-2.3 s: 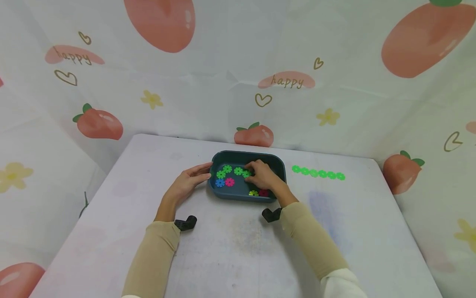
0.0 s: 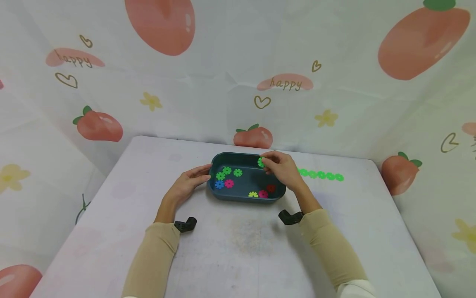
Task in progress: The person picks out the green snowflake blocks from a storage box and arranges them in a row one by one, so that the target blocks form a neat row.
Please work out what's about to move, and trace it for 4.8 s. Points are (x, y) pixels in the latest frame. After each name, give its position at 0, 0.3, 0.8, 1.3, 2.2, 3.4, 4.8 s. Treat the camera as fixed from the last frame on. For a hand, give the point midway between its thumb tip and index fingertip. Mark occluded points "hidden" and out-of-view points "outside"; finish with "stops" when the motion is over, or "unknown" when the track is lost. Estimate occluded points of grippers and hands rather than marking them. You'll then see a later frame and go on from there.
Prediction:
green snowflake block: (262, 162) (268, 160) (280, 158) (292, 161) (310, 165) (349, 173) (348, 178)
right hand: (260, 159) (267, 157) (280, 155) (293, 159) (313, 164) (352, 174) (357, 176)

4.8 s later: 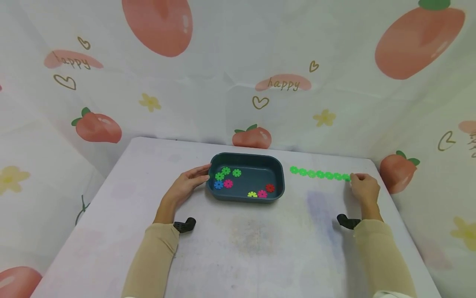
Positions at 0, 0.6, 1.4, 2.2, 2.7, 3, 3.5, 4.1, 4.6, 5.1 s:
right hand: (355, 176) (347, 156) (310, 155) (281, 160) unknown

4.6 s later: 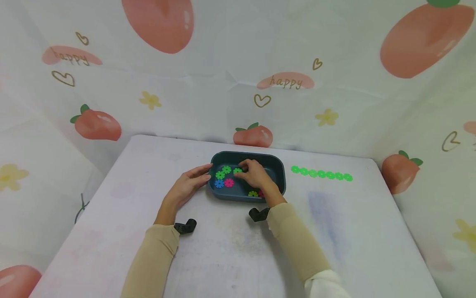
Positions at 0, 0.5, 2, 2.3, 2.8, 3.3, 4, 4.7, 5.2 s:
green snowflake block: (237, 172) (237, 175) (241, 164) (246, 162) (258, 158) (271, 157) (287, 162) (303, 166) (321, 167)
right hand: (234, 170) (234, 175) (236, 164) (243, 161) (257, 158) (271, 156) (289, 160) (305, 164) (323, 166)

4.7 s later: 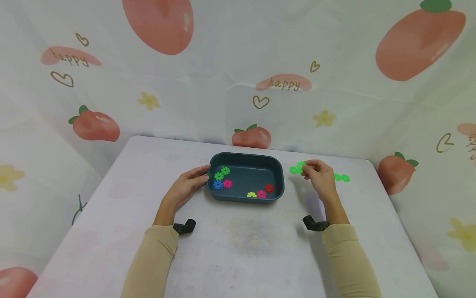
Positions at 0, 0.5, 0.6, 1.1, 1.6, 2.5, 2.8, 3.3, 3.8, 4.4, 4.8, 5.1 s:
green snowflake block: (301, 166) (319, 168) (322, 168) (344, 169) (354, 174) (354, 179) (354, 179) hidden hidden (355, 180) stops
right hand: (303, 165) (321, 167) (324, 167) (347, 169) (356, 174) (360, 181) (363, 177) (356, 166) (336, 155) (307, 155) (292, 159) (281, 160)

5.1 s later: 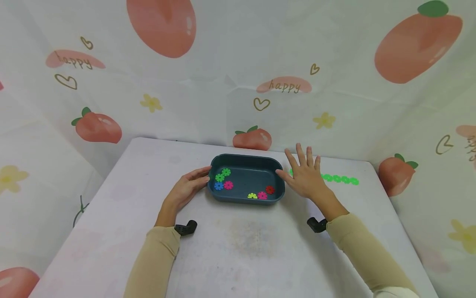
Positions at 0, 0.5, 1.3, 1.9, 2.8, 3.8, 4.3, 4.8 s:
green snowflake block: (225, 171) (225, 171) (225, 171) (225, 171) (225, 172) (229, 177) (231, 172) (232, 164)
right hand: (281, 161) (261, 164) (239, 168) (229, 171) (221, 172) (227, 178) (228, 178) (228, 165)

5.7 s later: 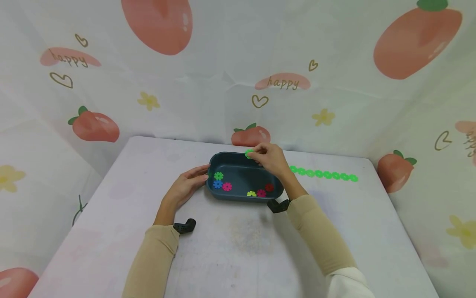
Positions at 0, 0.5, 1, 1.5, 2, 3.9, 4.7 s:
green snowflake block: (249, 152) (265, 151) (278, 155) (290, 159) (304, 161) hidden (361, 178)
right hand: (248, 155) (262, 150) (277, 153) (291, 157) (306, 161) unknown

